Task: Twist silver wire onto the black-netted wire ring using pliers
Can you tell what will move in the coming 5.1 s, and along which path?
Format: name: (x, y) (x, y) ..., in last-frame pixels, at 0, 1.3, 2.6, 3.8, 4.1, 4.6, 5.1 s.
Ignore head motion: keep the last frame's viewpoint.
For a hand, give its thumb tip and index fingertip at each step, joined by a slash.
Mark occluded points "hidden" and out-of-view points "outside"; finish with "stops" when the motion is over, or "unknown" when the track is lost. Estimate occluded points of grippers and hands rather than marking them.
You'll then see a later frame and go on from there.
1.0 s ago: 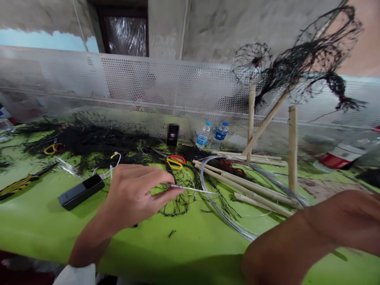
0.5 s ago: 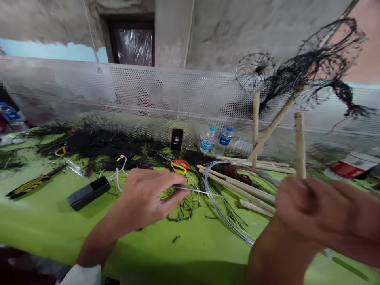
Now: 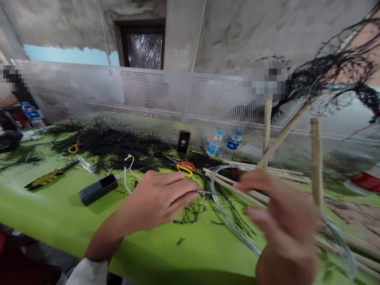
bent length of silver wire: (202, 192) (203, 209) (200, 207) (198, 205) (199, 201) (199, 195) (201, 209)
right hand: (226, 208)/(227, 193) (203, 218)/(201, 211) (207, 210)/(204, 215) (205, 205)/(201, 209) (202, 202)/(204, 204) (210, 200)/(202, 198) (206, 208)/(205, 225)

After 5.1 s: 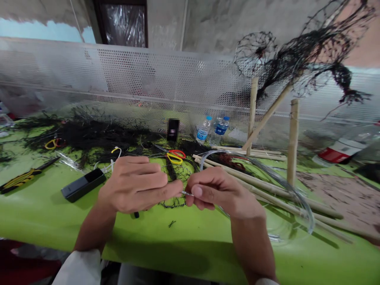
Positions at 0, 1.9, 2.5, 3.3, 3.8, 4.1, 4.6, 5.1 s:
bent length of silver wire: (186, 193) (143, 134) (158, 142) (159, 136) (171, 141) (168, 145) (173, 144) (174, 148)
green and black pliers: (137, 214) (137, 214) (162, 191) (191, 164) (175, 163) (175, 167) (180, 167) (181, 168)
left hand: (176, 186)/(179, 185) (125, 144)/(134, 140) (145, 154)/(152, 141) (149, 145)/(154, 149) (155, 149)/(160, 153) (157, 152)/(161, 157) (160, 153)/(167, 150) (163, 156)/(168, 157)
right hand: (190, 191)/(190, 207) (135, 218)/(141, 211) unknown

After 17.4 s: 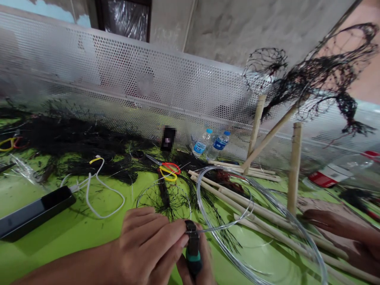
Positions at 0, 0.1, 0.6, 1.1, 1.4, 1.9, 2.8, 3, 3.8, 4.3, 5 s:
bent length of silver wire: (199, 231) (199, 231) (202, 238) (204, 254) (202, 255) (205, 258) (207, 262) (208, 260) (203, 252) (201, 247) (207, 246)
green and black pliers: (192, 247) (193, 247) (194, 241) (196, 233) (196, 235) (198, 235) (198, 238) (197, 237) (195, 246) (194, 247) (194, 224)
left hand: (177, 228)/(186, 232) (178, 228)/(187, 232) (181, 237)/(189, 244) (186, 252)/(167, 275) (185, 255)/(168, 280) (187, 256)/(166, 281) (185, 263)/outside (186, 260)/(165, 283) (175, 250)/(185, 259) (173, 245)/(187, 246) (183, 257)/(169, 274)
right hand: (182, 252)/(189, 223) (183, 253)/(189, 223) (187, 240)/(189, 215) (186, 231)/(188, 208) (185, 238)/(188, 208) (184, 238)/(191, 208) (188, 235)/(192, 211) (186, 236)/(192, 210) (189, 250)/(192, 221) (188, 250)/(193, 221) (183, 215)/(184, 202)

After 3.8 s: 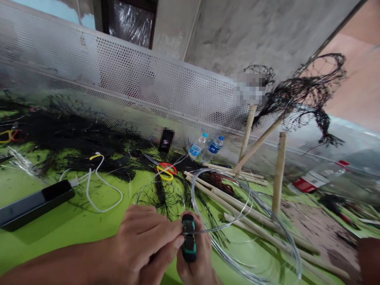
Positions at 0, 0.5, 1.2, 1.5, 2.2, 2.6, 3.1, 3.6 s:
bent length of silver wire: (197, 232) (196, 228) (200, 228) (196, 244) (196, 235) (190, 211) (172, 192) (170, 189)
green and black pliers: (189, 237) (188, 237) (189, 218) (188, 217) (193, 209) (188, 203) (188, 199) (184, 198)
left hand: (174, 231)/(183, 237) (173, 227)/(184, 228) (181, 236)/(168, 250) (179, 245)/(172, 261) (183, 237)/(174, 258) (175, 211)/(172, 232) (160, 201)/(168, 195) (155, 196)/(167, 192)
right hand: (183, 241)/(187, 214) (182, 241)/(188, 213) (178, 210)/(181, 198) (179, 200)/(181, 190) (186, 193)/(185, 188) (182, 199)/(183, 186) (180, 209)/(179, 190) (175, 208)/(176, 190)

